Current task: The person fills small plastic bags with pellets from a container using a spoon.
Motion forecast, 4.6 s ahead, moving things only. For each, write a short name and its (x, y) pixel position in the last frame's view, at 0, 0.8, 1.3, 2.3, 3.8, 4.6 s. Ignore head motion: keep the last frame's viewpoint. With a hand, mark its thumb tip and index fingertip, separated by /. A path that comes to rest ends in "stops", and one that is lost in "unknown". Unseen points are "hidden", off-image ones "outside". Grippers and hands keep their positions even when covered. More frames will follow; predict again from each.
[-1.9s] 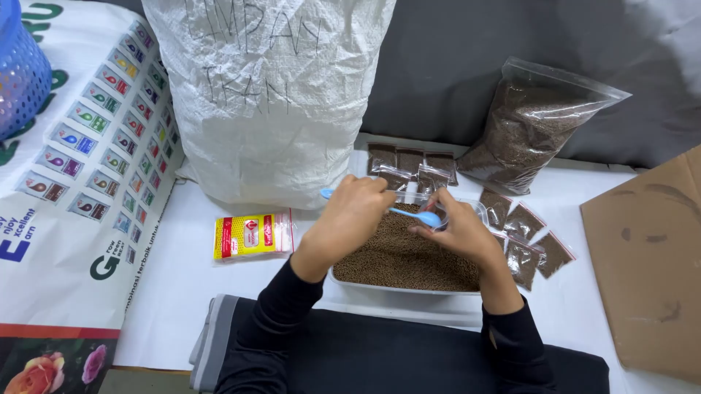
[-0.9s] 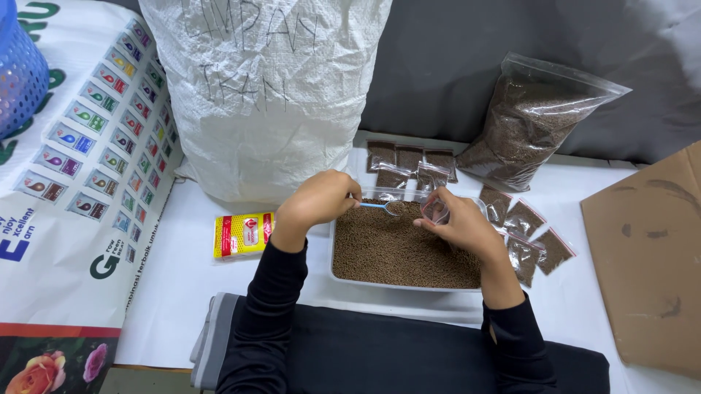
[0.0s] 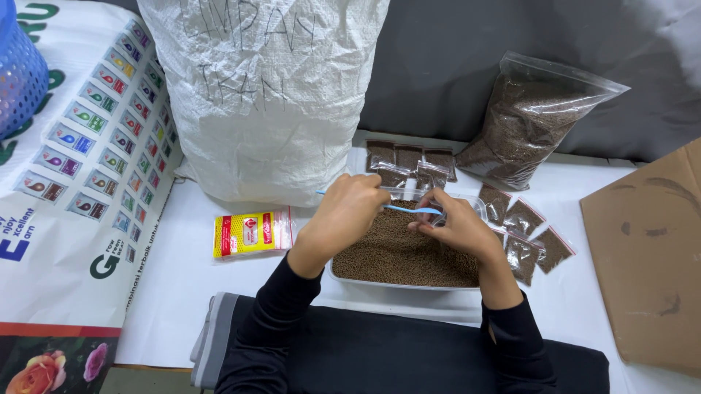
blue plastic spoon: (383, 205) (366, 225) (353, 210) (365, 194) (367, 204) (304, 206)
left hand: (377, 207)/(384, 202) (364, 217)/(366, 220) (351, 211)/(353, 212) (361, 198)/(365, 196) (368, 203)/(370, 204) (302, 203)/(306, 206)

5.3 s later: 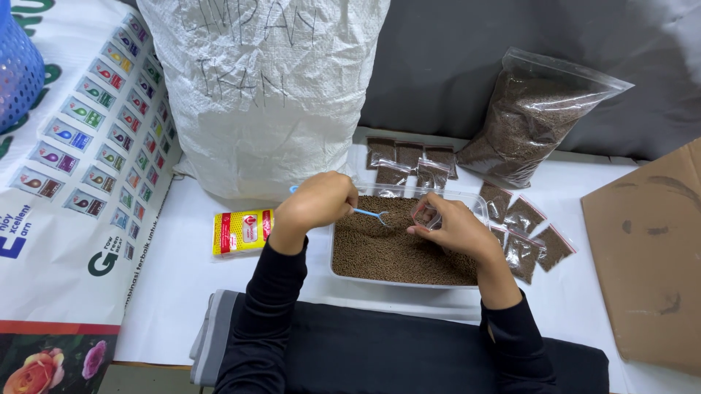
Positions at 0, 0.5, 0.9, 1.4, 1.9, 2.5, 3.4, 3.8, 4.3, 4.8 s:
blue plastic spoon: (348, 208) (372, 206) (381, 200) (351, 213) (369, 219) stops
small zip bag of pellets: (426, 216) (427, 215) (428, 215) (458, 209) (448, 215) (432, 199) (430, 170) (437, 185) (436, 177) (435, 179)
left hand: (348, 209)/(348, 211) (375, 206)/(375, 206) (377, 198)/(383, 194) (348, 210)/(352, 212) (436, 229)/(431, 197) (429, 181)/(431, 179) (425, 197)/(419, 177) (420, 205)/(422, 183) (424, 197)/(419, 171) (425, 193)/(423, 175)
right hand: (412, 231)/(418, 211) (410, 234)/(415, 211) (412, 228)/(415, 207) (451, 202)/(451, 175) (453, 211)/(421, 181) (424, 214)/(425, 192) (438, 193)/(445, 191) (425, 209)/(429, 201) (422, 203)/(434, 206) (423, 207)/(439, 206)

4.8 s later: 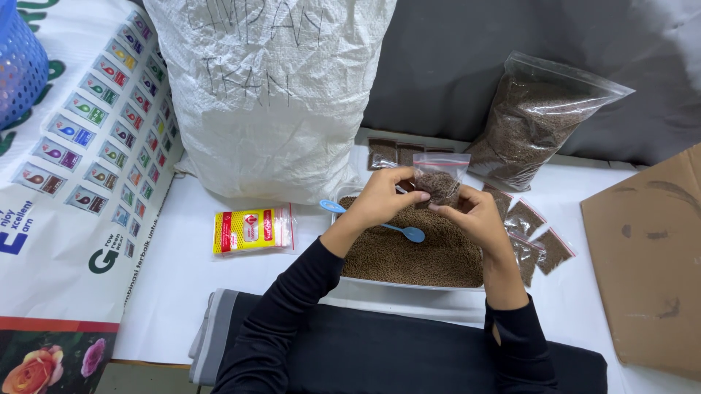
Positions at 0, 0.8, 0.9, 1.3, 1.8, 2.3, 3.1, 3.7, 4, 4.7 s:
small zip bag of pellets: (438, 181) (444, 195) (444, 195) (436, 200) (429, 210) (430, 211) (429, 198) (431, 197) (426, 198) (428, 189)
left hand: (429, 195)/(427, 177) (426, 202)/(429, 192) (425, 202)/(428, 192) (428, 198)/(429, 186) (433, 192)/(436, 189) (432, 198)/(435, 194) (428, 183)/(425, 177) (428, 194)/(428, 188) stops
right hand: (427, 209)/(442, 208) (434, 209)/(439, 195) (442, 209)/(447, 195) (433, 209)/(437, 195) (442, 194)/(444, 191) (439, 199)/(442, 198) (451, 190)/(454, 189) (449, 201)/(502, 146) (444, 205)/(502, 147) (436, 207)/(495, 141)

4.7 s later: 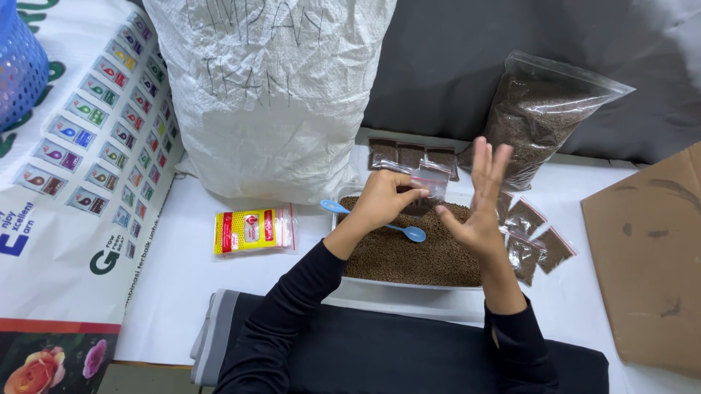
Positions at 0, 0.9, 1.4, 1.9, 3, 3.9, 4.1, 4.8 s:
small zip bag of pellets: (427, 188) (428, 190) (442, 178) (446, 175) (440, 192) (441, 206) stops
left hand: (426, 195)/(425, 188) (426, 193)/(425, 184) (430, 200)/(425, 178) (431, 203)/(422, 184) (434, 181)/(430, 194) (433, 193)/(429, 205) (439, 190)/(435, 202) (426, 183)/(442, 191)
right hand: (436, 205)/(494, 139) (433, 201)/(485, 141) (418, 199)/(436, 199) (432, 204)/(450, 208) (450, 190)/(441, 183) (451, 197)/(439, 196) (459, 197)/(445, 197) (471, 196)/(459, 194)

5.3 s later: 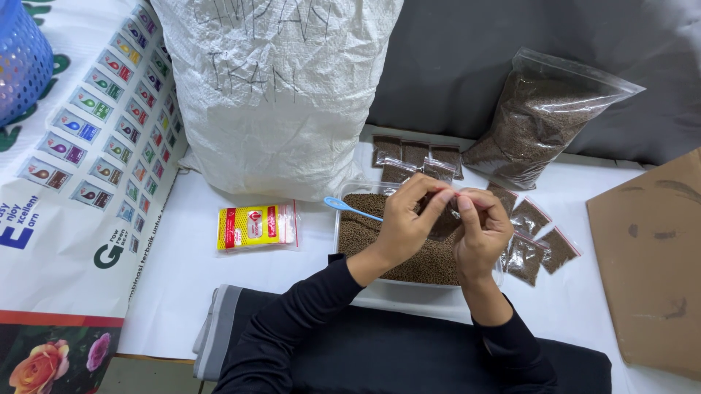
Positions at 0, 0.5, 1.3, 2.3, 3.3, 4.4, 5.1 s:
small zip bag of pellets: (445, 214) (440, 193) (466, 175) (448, 200) (450, 205) (444, 207) (474, 196)
left hand: (448, 190)/(454, 192) (418, 173)/(434, 170) (449, 195)/(445, 181) (439, 185)/(436, 189) (442, 193)/(438, 196) (426, 173)/(436, 181) (471, 224)/(458, 220)
right hand: (463, 198)/(461, 197) (427, 206)/(430, 197) (455, 197)/(464, 184) (463, 189)/(447, 191) (457, 198)/(448, 191) (464, 198)/(447, 199) (517, 183)/(500, 183)

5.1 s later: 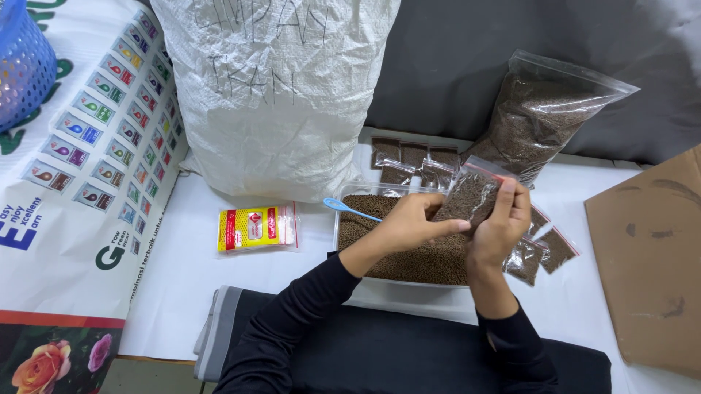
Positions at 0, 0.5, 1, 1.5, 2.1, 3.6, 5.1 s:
small zip bag of pellets: (472, 196) (457, 166) (459, 167) (464, 169) (454, 177) (448, 207) (442, 210)
left hand: (468, 223)/(456, 220) (447, 197)/(442, 191) (440, 187)/(437, 183) (444, 195)/(438, 177) (442, 190)/(433, 179) (443, 190)/(442, 190) (420, 181)/(432, 190)
right hand: (514, 183)/(497, 183) (455, 199)/(461, 190) (444, 199)/(453, 192) (460, 197)/(462, 187) (452, 193)/(458, 183) (465, 194)/(448, 197) (450, 193)/(433, 205)

